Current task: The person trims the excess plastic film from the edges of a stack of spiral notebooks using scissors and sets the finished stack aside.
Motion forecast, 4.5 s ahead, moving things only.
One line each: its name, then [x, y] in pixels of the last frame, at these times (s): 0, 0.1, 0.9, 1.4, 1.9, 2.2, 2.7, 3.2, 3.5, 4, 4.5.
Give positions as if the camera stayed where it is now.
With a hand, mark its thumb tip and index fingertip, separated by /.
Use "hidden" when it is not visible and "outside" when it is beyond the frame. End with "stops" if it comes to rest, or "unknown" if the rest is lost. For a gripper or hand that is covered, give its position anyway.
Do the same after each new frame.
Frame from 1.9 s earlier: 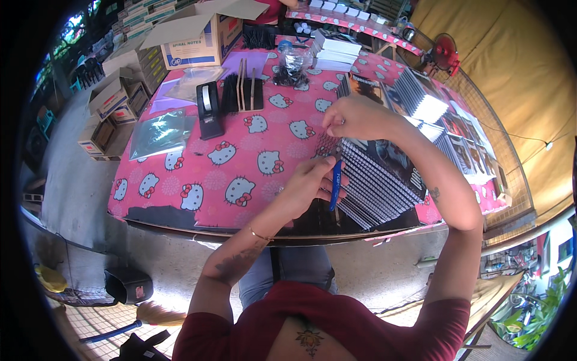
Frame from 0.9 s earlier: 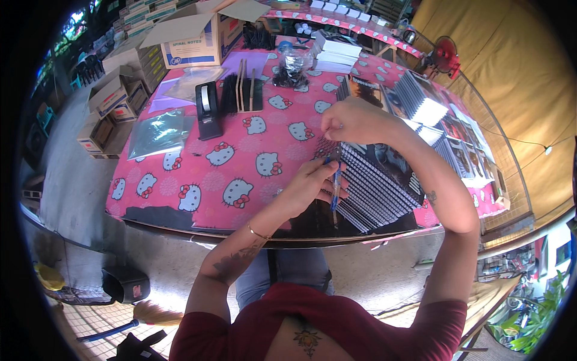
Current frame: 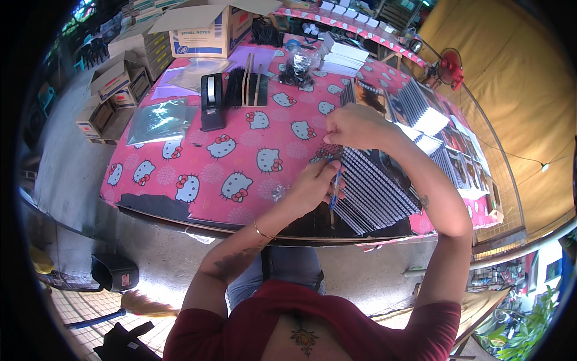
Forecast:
blue-handled cutting pliers: [336, 179] [336, 178] [330, 179] [328, 181] [327, 185] [324, 189] [322, 190] [323, 196] [319, 199] stops
left hand: [336, 161]/[341, 171] [336, 161]/[340, 171] [337, 167]/[338, 176] [333, 168]/[335, 180] [333, 173]/[333, 182] [328, 173]/[329, 183] [327, 177]/[328, 185] [325, 180]/[327, 187] [325, 187]/[326, 194] [326, 188]/[327, 195] [321, 189]/[322, 198]
right hand: [329, 140]/[337, 134] [329, 140]/[337, 134] [327, 136]/[340, 132] [325, 137]/[337, 133] [321, 142]/[332, 135] [320, 149]/[329, 143] [319, 153]/[328, 148] [317, 148]/[320, 145] [323, 153]/[320, 150] [321, 157]/[320, 154] [318, 160]/[315, 156]

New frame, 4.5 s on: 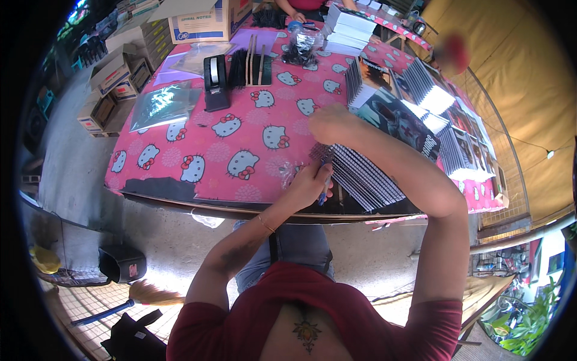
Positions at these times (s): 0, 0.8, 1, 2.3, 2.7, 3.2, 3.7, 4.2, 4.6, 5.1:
left hand: [329, 163]/[330, 173] [326, 164]/[328, 173] [326, 163]/[328, 172] [324, 171]/[326, 181] [322, 173]/[324, 182] [321, 173]/[323, 185] [321, 171]/[322, 183] stops
right hand: [325, 135]/[322, 132] [303, 134]/[308, 132] [317, 139]/[319, 136] [316, 145]/[315, 144] [317, 148]/[315, 144] [314, 151]/[312, 147] [313, 153]/[312, 150] [308, 154]/[308, 151] stops

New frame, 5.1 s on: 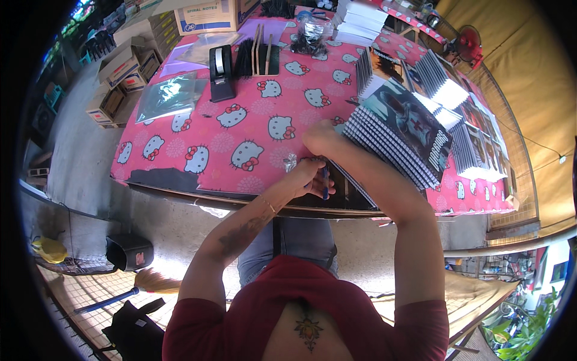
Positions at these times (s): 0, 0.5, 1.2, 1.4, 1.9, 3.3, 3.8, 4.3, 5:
blue-handled cutting pliers: [325, 177] [308, 169] [259, 133] [255, 135] [259, 132] [341, 144] [332, 147] stops
left hand: [323, 161]/[326, 173] [312, 154]/[312, 164] [264, 137]/[256, 123] [259, 140]/[251, 127] [263, 137]/[256, 123] [329, 130]/[341, 140] [325, 140]/[332, 136] [326, 136]/[336, 139] [325, 142]/[334, 141]
right hand: [315, 147]/[315, 144] [273, 104]/[273, 101] [312, 24]/[318, 23] [308, 39]/[312, 33] [315, 13]/[318, 10] [366, 128]/[357, 111] [362, 129]/[353, 109] [362, 130]/[353, 116] [361, 132]/[352, 116]

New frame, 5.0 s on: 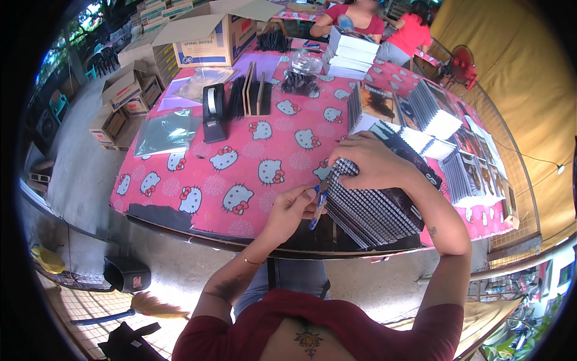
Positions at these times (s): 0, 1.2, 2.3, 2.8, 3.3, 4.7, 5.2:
blue-handled cutting pliers: [321, 198] [317, 197] [319, 187] [319, 191] [314, 201] [306, 208] [306, 211]
left hand: [311, 191]/[321, 188] [311, 201]/[316, 196] [313, 191]/[316, 184] [312, 195]/[315, 193] [311, 200]/[311, 199] [304, 209]/[306, 202] [298, 211]/[304, 208]

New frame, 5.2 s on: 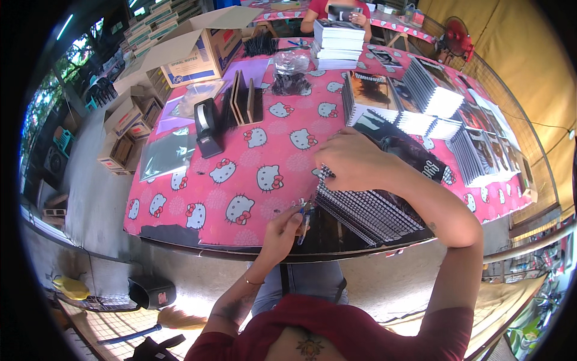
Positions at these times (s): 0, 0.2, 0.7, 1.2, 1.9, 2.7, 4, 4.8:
blue-handled cutting pliers: [306, 215] [311, 219] [302, 224] [299, 241] [309, 216] [312, 218] [314, 223] [309, 214]
left hand: [297, 217]/[304, 212] [302, 219]/[310, 213] [292, 221]/[301, 220] [283, 217]/[294, 219] [292, 212]/[302, 212] [300, 206]/[311, 212] [303, 209]/[313, 214] [309, 215]/[305, 213]
right hand: [333, 181]/[326, 169] [331, 181]/[325, 170] [328, 183]/[322, 170] [390, 223]/[250, 185] [497, 319]/outside [334, 177]/[327, 147] stops

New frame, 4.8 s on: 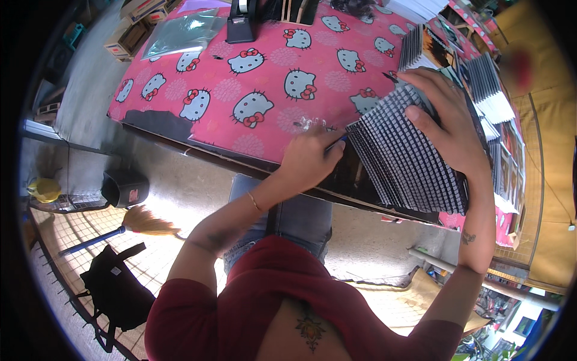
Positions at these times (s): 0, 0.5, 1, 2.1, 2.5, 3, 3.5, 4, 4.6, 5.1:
blue-handled cutting pliers: [337, 142] [338, 143] [340, 145] [336, 150] [334, 153] [343, 141] [335, 149] [287, 102] [272, 97] [272, 97]
stack of Warriors spiral notebooks: [412, 149] [412, 149] [412, 149] [412, 149] [412, 149] [412, 149] [412, 149] [412, 149] [424, 140] [426, 122]
left hand: [338, 142]/[331, 138] [332, 141]/[333, 153] [338, 144]/[331, 139] [328, 135]/[328, 145] [326, 132]/[326, 145] [334, 143]/[325, 142] [328, 137]/[323, 142] [288, 114]/[288, 101] [379, 118]/[378, 123] [354, 62]/[349, 59]
right hand: [408, 112]/[408, 78] [409, 113]/[407, 79] [408, 113]/[407, 78] [408, 115]/[408, 81] [409, 115]/[409, 80] [408, 116]/[406, 80] [408, 114]/[408, 80] [542, 133]/[526, 105] [422, 196]/[412, 186] [382, 180]/[373, 167]

